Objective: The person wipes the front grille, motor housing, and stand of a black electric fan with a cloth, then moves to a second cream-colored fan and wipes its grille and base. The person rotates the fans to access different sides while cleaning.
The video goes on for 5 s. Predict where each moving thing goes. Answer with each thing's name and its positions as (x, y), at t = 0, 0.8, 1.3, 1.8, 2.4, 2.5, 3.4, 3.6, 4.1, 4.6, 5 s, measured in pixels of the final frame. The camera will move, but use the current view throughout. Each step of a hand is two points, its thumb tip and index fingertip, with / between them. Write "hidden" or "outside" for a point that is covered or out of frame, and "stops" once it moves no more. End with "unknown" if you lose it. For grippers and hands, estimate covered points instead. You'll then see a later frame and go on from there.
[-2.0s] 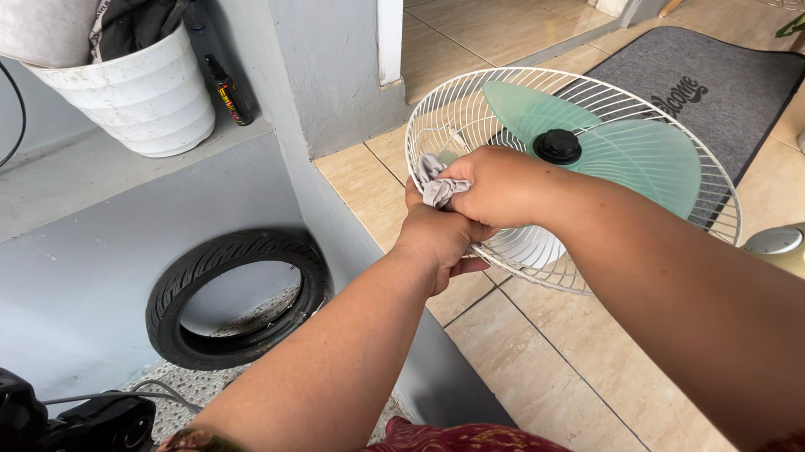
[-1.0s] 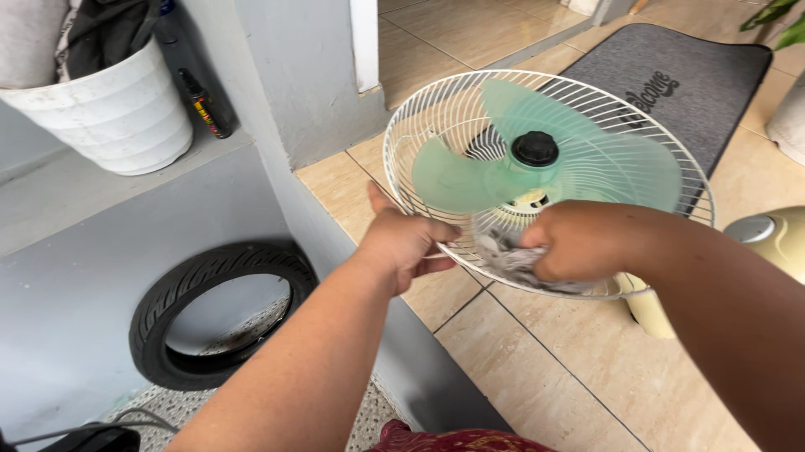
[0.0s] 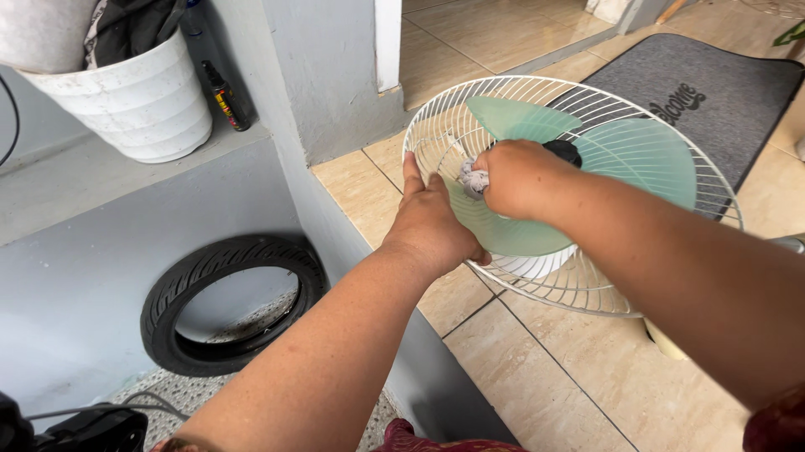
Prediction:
cream electric fan with green blades: (560, 207) (555, 203) (551, 203) (554, 204) (555, 209) (554, 209) (545, 219) (517, 212) (460, 185) (466, 183) (473, 168)
light grey cloth: (474, 180) (479, 144) (514, 107) (471, 109) (657, 162) (679, 209) (744, 406) (698, 427) (586, 404) (602, 424) (647, 398)
left hand: (487, 267)/(441, 185) (487, 254)/(445, 189) (473, 256)/(432, 174) (466, 259)/(440, 167) (443, 234)/(419, 156) (448, 224)/(396, 151) (424, 258)/(434, 250) (380, 242)/(400, 231) (320, 184)/(322, 190) (314, 180)/(352, 201) (447, 276)/(445, 278)
right hand: (486, 191)/(474, 170) (473, 126)/(464, 124) (507, 111)/(504, 115) (483, 74)/(472, 61) (675, 189)/(682, 177) (692, 214)/(695, 208) (786, 355)/(749, 384) (729, 371)/(704, 399) (628, 347)/(606, 363) (603, 377)/(601, 377) (668, 368)/(658, 349)

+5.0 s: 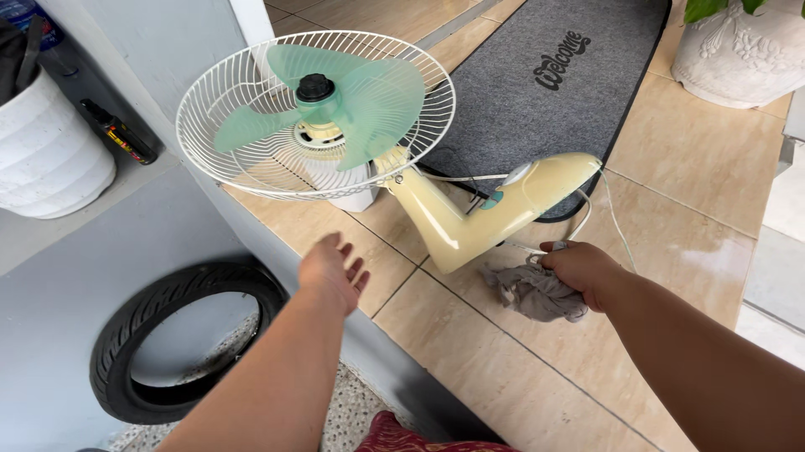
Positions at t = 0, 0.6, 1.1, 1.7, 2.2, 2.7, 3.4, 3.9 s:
cream electric fan with green blades: (355, 141) (355, 141) (358, 148) (345, 151) (339, 147) (344, 150) (347, 144) (340, 150)
light grey cloth: (535, 290) (530, 241) (521, 221) (510, 199) (521, 236) (520, 232) (540, 249) (643, 209)
left hand: (335, 231)/(340, 236) (426, 216)/(417, 192) (428, 212)/(421, 182) (431, 219)/(429, 189) (433, 218)/(429, 187) (439, 220)/(433, 188) (445, 216)/(434, 186) (473, 204)/(467, 210)
right hand: (541, 259)/(536, 249) (515, 188)/(511, 197) (514, 183)/(512, 183) (505, 204)/(500, 192) (501, 206)/(488, 207) (495, 214)/(480, 192) (503, 211)/(499, 200) (608, 168)/(605, 176)

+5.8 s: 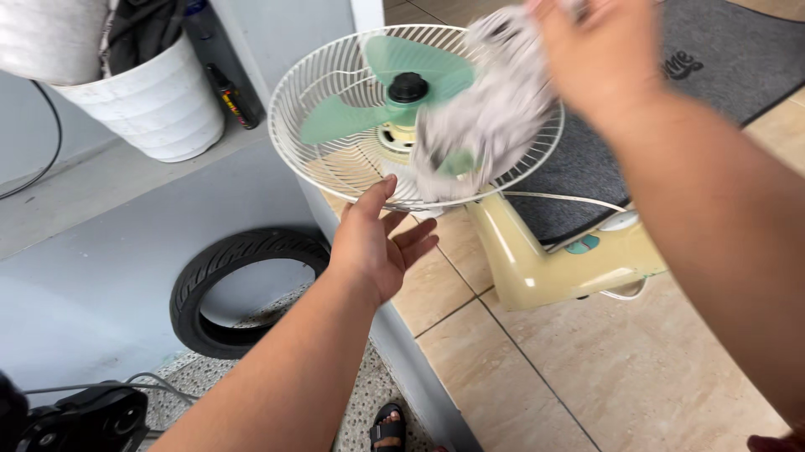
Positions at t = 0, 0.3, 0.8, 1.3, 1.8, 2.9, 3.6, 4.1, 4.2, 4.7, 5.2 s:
cream electric fan with green blades: (434, 151) (422, 139) (409, 142) (407, 134) (424, 138) (439, 134) (430, 133) (445, 154) (449, 159) (471, 174) (427, 153)
light grey cloth: hidden (389, 178) (364, 172) (525, 62) (494, 172) (547, 87) (523, 194) (559, 77) (555, 68) (444, 33) (307, 104)
left hand: (394, 184)/(393, 190) (375, 178)/(400, 179) (322, 163)/(379, 181) (433, 207)/(421, 159) (438, 203)/(418, 156) (456, 203)/(456, 208) (453, 206)/(453, 202) (314, 142)/(263, 91) (299, 147)/(257, 104) (311, 163)/(290, 126) (234, 126)/(294, 118)

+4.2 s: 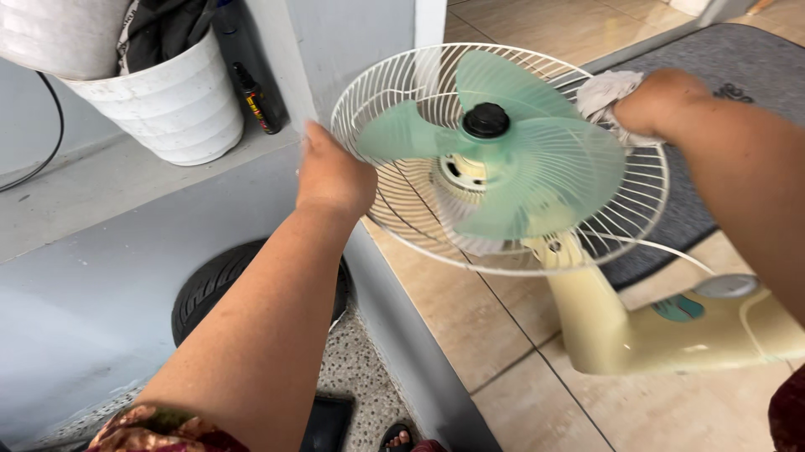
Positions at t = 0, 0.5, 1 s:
cream electric fan with green blades: (503, 186) (526, 204) (503, 185)
light grey cloth: (609, 98) (490, 53) (358, 119)
left hand: (352, 166)/(308, 116) (367, 185)/(340, 142) (288, 142)/(344, 133)
right hand: (613, 107)/(643, 105) (501, 60)/(503, 30) (370, 119)/(357, 97)

